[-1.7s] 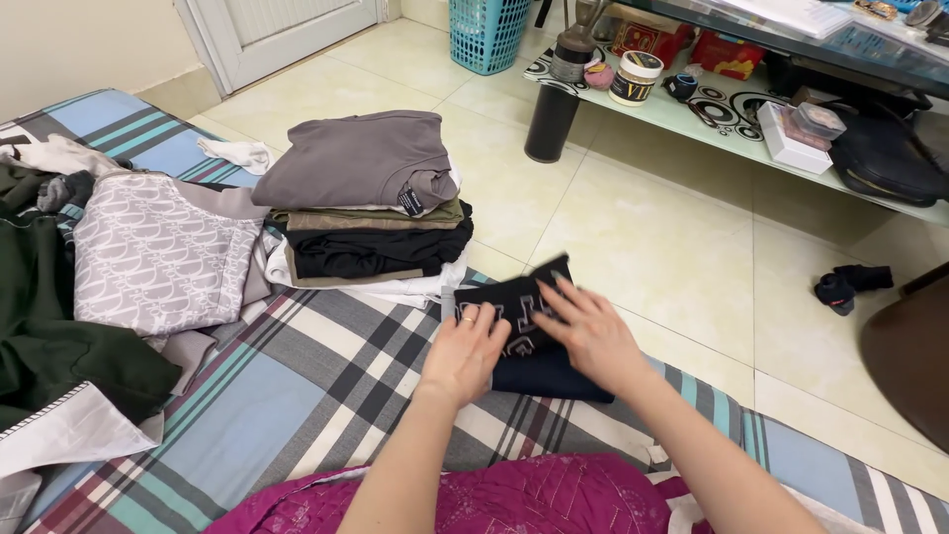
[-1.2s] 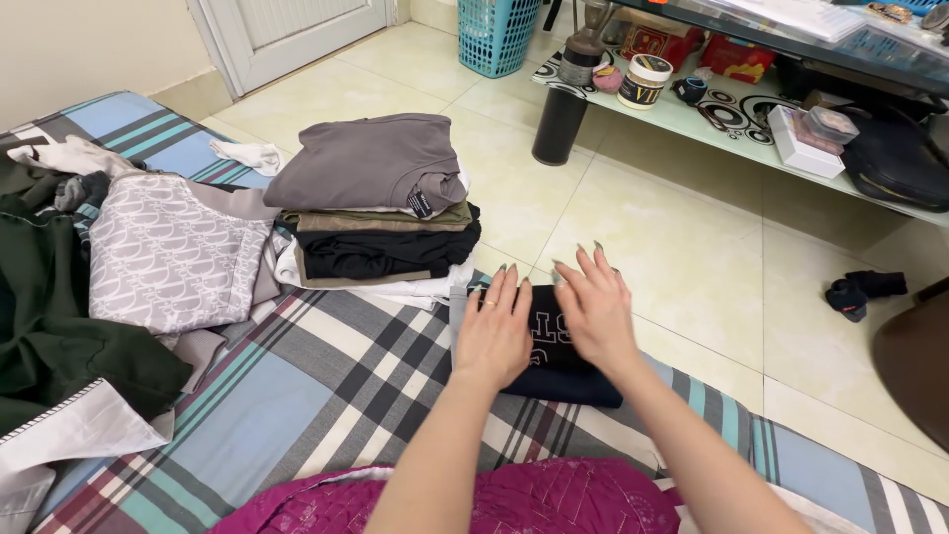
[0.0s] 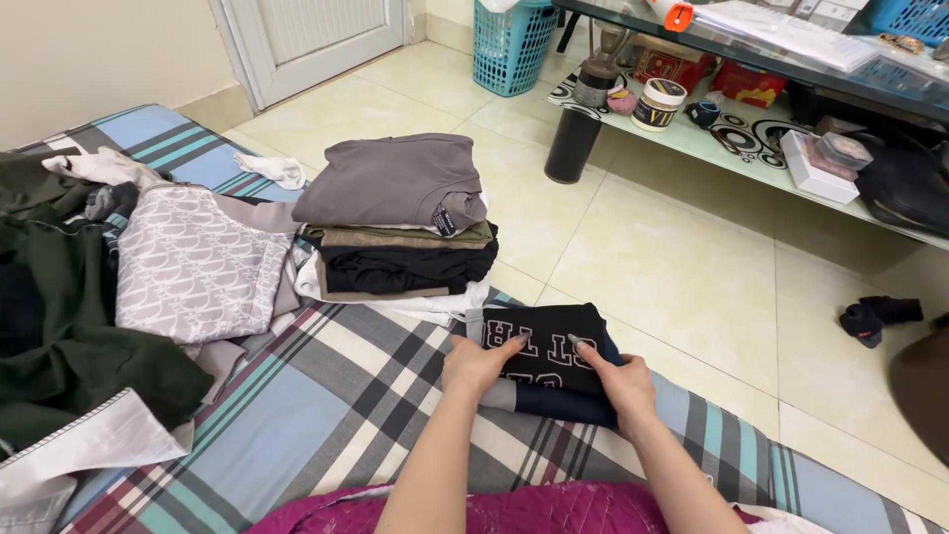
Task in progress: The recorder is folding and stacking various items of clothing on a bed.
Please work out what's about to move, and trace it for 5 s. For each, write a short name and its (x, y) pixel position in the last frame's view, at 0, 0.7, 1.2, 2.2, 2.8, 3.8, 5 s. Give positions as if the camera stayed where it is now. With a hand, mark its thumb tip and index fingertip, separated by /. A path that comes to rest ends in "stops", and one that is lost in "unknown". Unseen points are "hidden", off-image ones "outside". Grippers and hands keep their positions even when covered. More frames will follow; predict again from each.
black shirt with white lettering: (543, 349) (540, 340) (524, 185) (395, 180) (391, 172) (393, 173) (476, 215)
folded navy and grey garment: (546, 389) (533, 398) (506, 228) (396, 210) (389, 190) stops
left hand: (524, 340)/(461, 347) (511, 346)/(507, 332) (468, 180)/(472, 178) (353, 185)/(313, 193) (414, 196)/(405, 158) (393, 195)/(380, 188) (468, 261)/(428, 178)
right hand: (581, 348)/(617, 362) (582, 346)/(565, 351) (591, 189)/(574, 188) (444, 181)/(486, 167) (431, 200)/(430, 162) (425, 192)/(458, 166) (500, 197)/(503, 187)

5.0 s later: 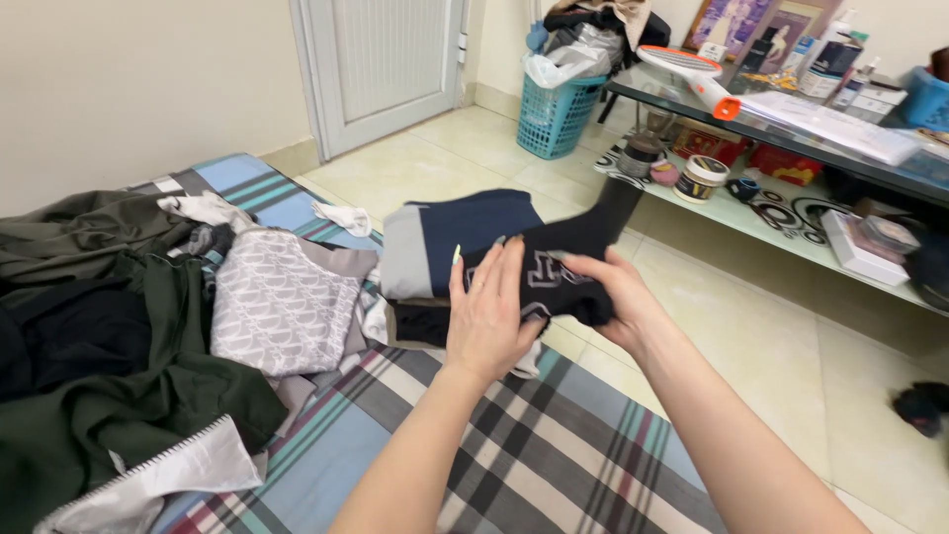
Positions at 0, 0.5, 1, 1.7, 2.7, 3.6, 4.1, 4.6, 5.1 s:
black shirt with white lettering: (549, 273) (585, 437) (576, 434) (615, 403) (588, 438) (615, 408) (590, 443) (596, 428) (574, 444)
left hand: (539, 317)/(510, 238) (574, 490)/(572, 440) (543, 426)/(512, 418) (578, 348)/(554, 321) (576, 445)/(571, 424) (568, 408)/(567, 416) (530, 423)/(511, 419) (515, 454)/(508, 421) (523, 457)/(506, 434)
right hand: (570, 257)/(572, 247) (613, 431)/(620, 413) (616, 421)/(627, 419) (671, 357)/(651, 363) (621, 447)/(647, 429) (676, 392)/(649, 384) (671, 428)/(673, 416) (551, 468)/(557, 420) (593, 440)/(592, 419)

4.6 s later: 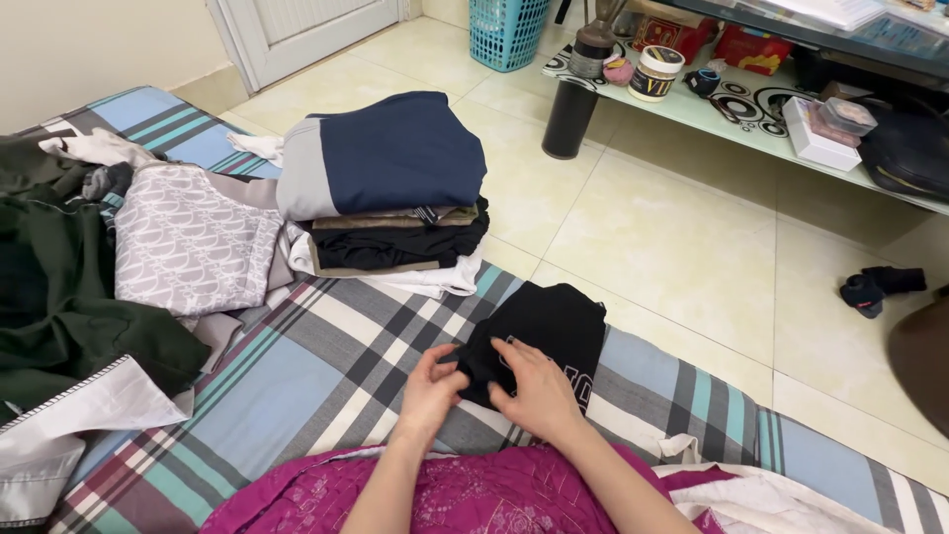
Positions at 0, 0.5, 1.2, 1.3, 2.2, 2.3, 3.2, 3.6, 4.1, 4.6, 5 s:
black shirt with white lettering: (540, 344) (520, 361) (529, 346) (532, 337) (522, 336) (512, 351) (520, 361) (521, 362) (526, 374) (548, 274) (507, 378)
left hand: (463, 377)/(456, 348) (472, 380)/(456, 360) (473, 356)/(469, 363) (487, 335)/(481, 342) (468, 356)/(461, 351) (455, 381)/(445, 373) (469, 346)/(448, 365) (478, 374)/(460, 383) (500, 325)/(470, 340) (500, 260)/(505, 256) (481, 370)/(473, 373)
right hand: (495, 385)/(498, 339) (535, 355)/(536, 335) (524, 419)/(513, 355) (559, 390)/(544, 358) (578, 382)/(556, 358) (571, 402)/(548, 382) (574, 349)/(587, 338) (557, 367)/(581, 367) (562, 327)/(563, 350) (605, 285)/(595, 281) (557, 363)/(546, 364)

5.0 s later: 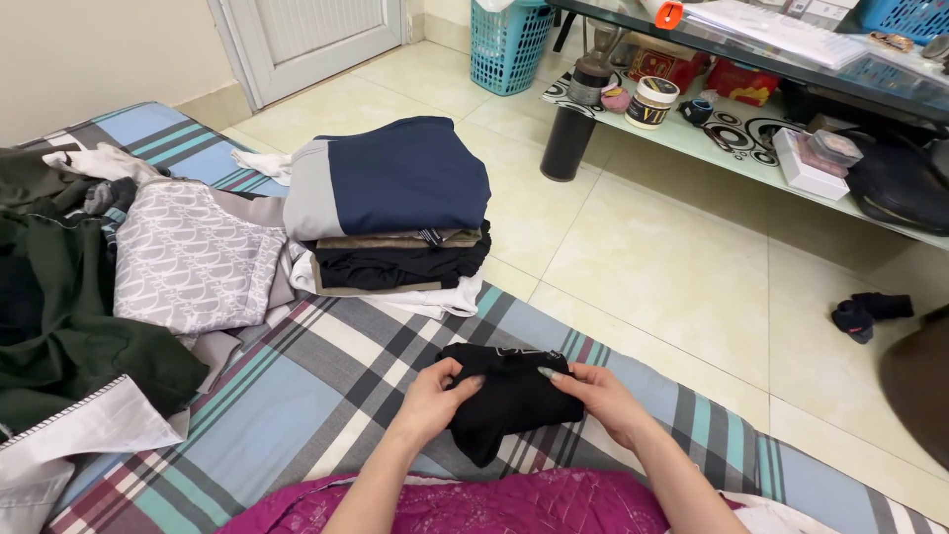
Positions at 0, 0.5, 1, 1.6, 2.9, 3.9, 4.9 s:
black shirt with white lettering: (507, 393) (520, 373) (517, 378) (516, 408) (554, 386) (532, 375) (541, 379)
left hand: (481, 384)/(473, 387) (521, 415)/(494, 351) (510, 363)/(469, 334) (475, 372)/(459, 373) (497, 376)/(467, 348) (496, 414)/(489, 365) (464, 415)/(473, 384)
right hand: (557, 379)/(546, 381) (552, 352)/(562, 378) (567, 372)/(556, 360) (558, 375)/(567, 381) (618, 346)/(607, 350) (574, 405)/(565, 370) (612, 400)/(613, 354)

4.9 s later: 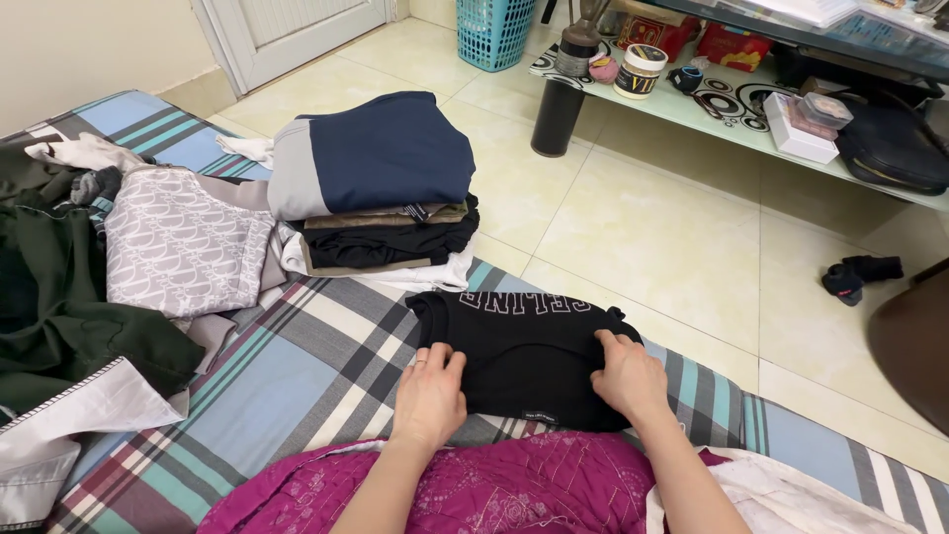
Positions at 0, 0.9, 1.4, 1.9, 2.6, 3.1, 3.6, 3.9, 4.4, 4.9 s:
left hand: (454, 398)/(461, 368) (447, 330)/(420, 328) (465, 331)/(454, 326) (482, 336)/(464, 316) (451, 316)/(441, 329) (458, 313)/(428, 322) (430, 318)/(417, 322) (442, 327)/(407, 302) (439, 344)/(411, 305) (434, 310)/(409, 309)
right hand: (598, 378)/(598, 333) (567, 357)/(567, 345) (553, 365)/(551, 351) (553, 367)/(551, 353) (553, 367)/(551, 353) (553, 366)/(551, 352) (583, 335)/(585, 332) (605, 314)/(634, 320) (640, 313)/(645, 319) (592, 316)/(601, 324)

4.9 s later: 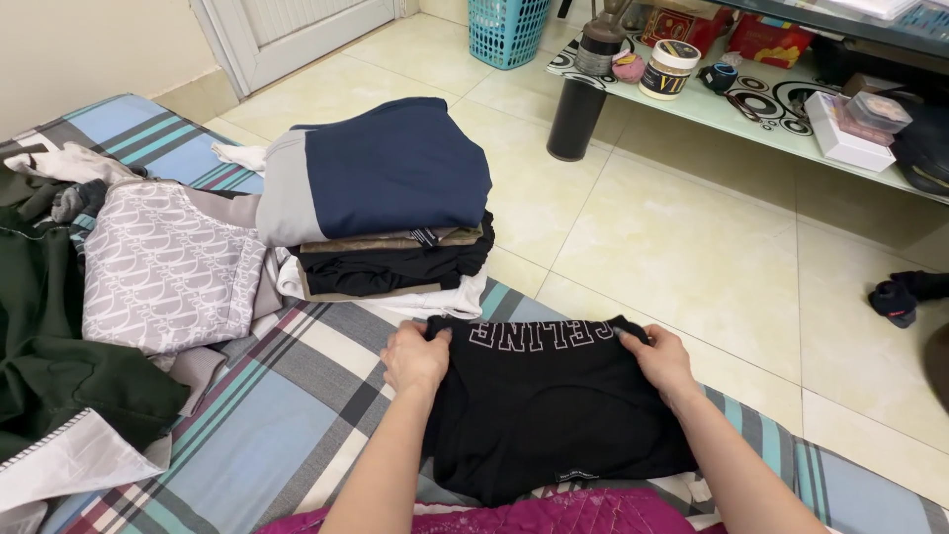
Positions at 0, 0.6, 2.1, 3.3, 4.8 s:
black shirt with white lettering: (549, 403) (531, 383) (481, 399) (494, 395) (480, 390)
left hand: (447, 333)/(420, 331) (415, 377)/(408, 390) (570, 417)/(575, 367) (474, 363)/(475, 366) (456, 359)/(457, 355)
right hand: (620, 338)/(630, 346) (639, 347)/(667, 335) (585, 336)/(602, 344) (569, 341)/(583, 335) (514, 355)/(514, 357)

